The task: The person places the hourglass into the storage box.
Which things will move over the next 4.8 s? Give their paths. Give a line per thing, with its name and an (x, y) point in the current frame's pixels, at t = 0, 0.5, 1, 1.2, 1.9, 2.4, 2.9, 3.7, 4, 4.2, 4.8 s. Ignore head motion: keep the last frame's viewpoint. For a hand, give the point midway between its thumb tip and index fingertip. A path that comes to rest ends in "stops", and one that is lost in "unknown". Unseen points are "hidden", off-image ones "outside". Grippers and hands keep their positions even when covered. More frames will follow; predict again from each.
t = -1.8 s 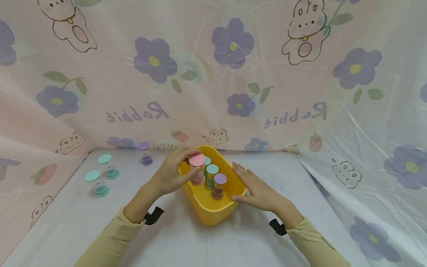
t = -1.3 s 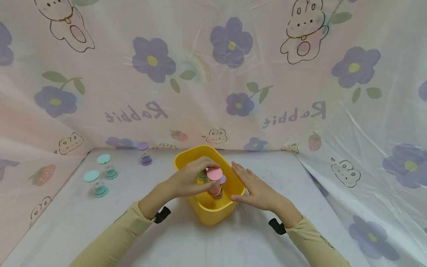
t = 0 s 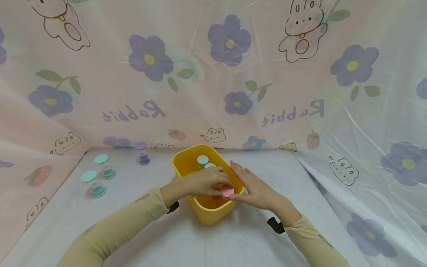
left hand: (231, 193) (231, 192) (231, 190) (230, 186) (200, 160) (170, 146) (148, 142) (140, 144) (140, 145) stops

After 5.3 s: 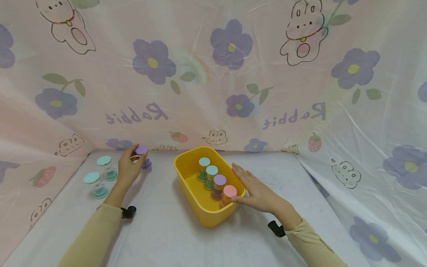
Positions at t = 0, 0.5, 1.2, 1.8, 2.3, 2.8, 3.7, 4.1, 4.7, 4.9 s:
purple hourglass: (144, 157) (149, 155) (163, 149) (183, 153) (193, 165) (192, 170) (194, 175) stops
left hand: (142, 150) (147, 147) (163, 140) (185, 146) (196, 158) (197, 165) (197, 170) (197, 170) (198, 166) (194, 162)

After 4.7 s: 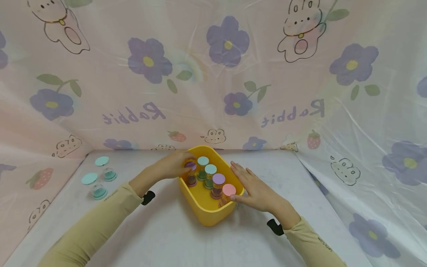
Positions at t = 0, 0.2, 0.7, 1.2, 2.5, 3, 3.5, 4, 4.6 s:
teal hourglass: (94, 186) (94, 186) (94, 186) (94, 186) (94, 186) (94, 186) (95, 188) (99, 183) (110, 176)
left hand: (196, 166) (192, 162) (171, 154) (139, 156) (92, 173) (93, 177) (94, 178) (98, 175) (109, 168)

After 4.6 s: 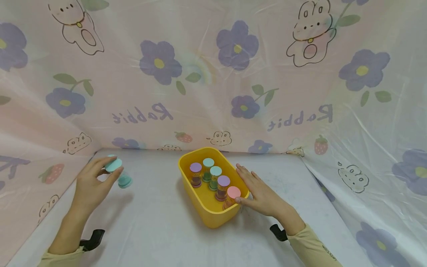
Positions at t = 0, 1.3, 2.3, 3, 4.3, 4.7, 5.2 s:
teal hourglass: (119, 174) (169, 164) (200, 170) (203, 181) stops
left hand: (118, 166) (173, 155) (207, 164) (210, 177) (209, 181) (206, 174) (184, 157)

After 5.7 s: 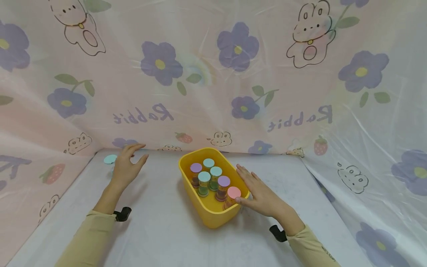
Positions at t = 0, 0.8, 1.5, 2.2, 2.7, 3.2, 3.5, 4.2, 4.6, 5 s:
teal hourglass: (111, 164) (111, 164) (114, 167) (115, 168) (118, 167) (126, 165) (135, 162) (166, 159) (183, 162) (200, 171)
left hand: (146, 151) (112, 154) (110, 159) (110, 161) (113, 161) (121, 157) (130, 154) (164, 151) (183, 153) (202, 163)

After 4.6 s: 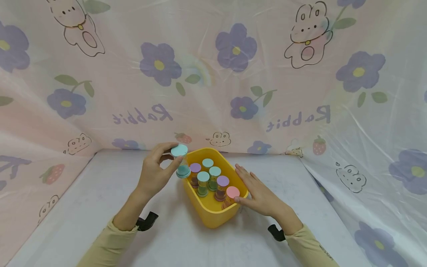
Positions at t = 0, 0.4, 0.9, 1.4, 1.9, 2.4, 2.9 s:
teal hourglass: (181, 161) (198, 170) (209, 183) (210, 191) (211, 196) stops
left hand: (181, 153) (200, 163) (215, 177) (216, 188) (216, 194) stops

